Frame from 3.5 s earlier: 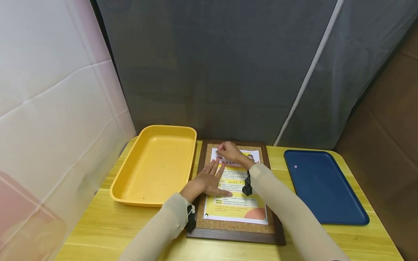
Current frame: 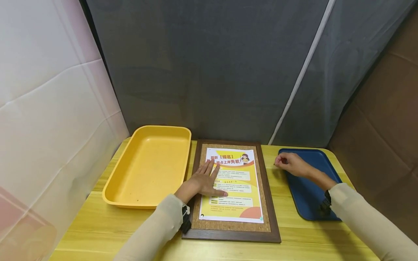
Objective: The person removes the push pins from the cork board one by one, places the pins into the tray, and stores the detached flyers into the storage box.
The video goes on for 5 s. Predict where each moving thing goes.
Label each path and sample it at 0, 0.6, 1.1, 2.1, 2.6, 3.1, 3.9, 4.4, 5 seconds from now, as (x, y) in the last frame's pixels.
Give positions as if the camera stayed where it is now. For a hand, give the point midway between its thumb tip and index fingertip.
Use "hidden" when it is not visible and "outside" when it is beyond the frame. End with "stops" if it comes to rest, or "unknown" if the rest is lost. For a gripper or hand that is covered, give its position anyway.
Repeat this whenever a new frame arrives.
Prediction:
dark push pin: (274, 165) (286, 166) (291, 169) hidden hidden hidden (290, 169) stops
right hand: (266, 164) (277, 165) (282, 168) (279, 168) (270, 170) (262, 176) (252, 201) (250, 211) (251, 215)

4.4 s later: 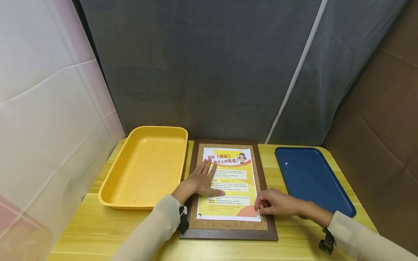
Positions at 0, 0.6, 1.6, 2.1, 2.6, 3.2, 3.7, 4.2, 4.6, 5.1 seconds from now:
pale green push pin: (258, 217) (258, 217) (258, 217) (258, 217) (258, 217) (260, 212) (264, 200) (271, 193) (279, 186) (287, 178)
right hand: (248, 210) (248, 214) (249, 216) (249, 216) (249, 217) (252, 210) (256, 199) (263, 193) (271, 186) (278, 179)

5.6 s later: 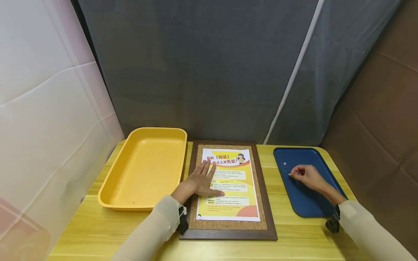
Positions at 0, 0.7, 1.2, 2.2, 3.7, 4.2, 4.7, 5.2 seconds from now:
right hand: (281, 174) (281, 174) (281, 173) (260, 178) (219, 203) (207, 211) (197, 214) (194, 214)

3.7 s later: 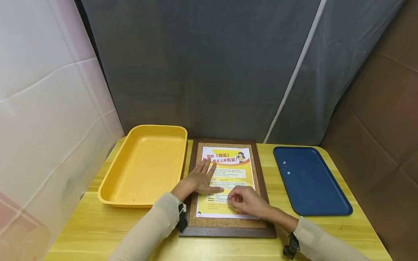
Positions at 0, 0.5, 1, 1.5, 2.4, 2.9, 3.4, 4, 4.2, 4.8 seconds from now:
right hand: (219, 201) (207, 209) (197, 212) (194, 212) (193, 212) (192, 212) (193, 212) (193, 213) stops

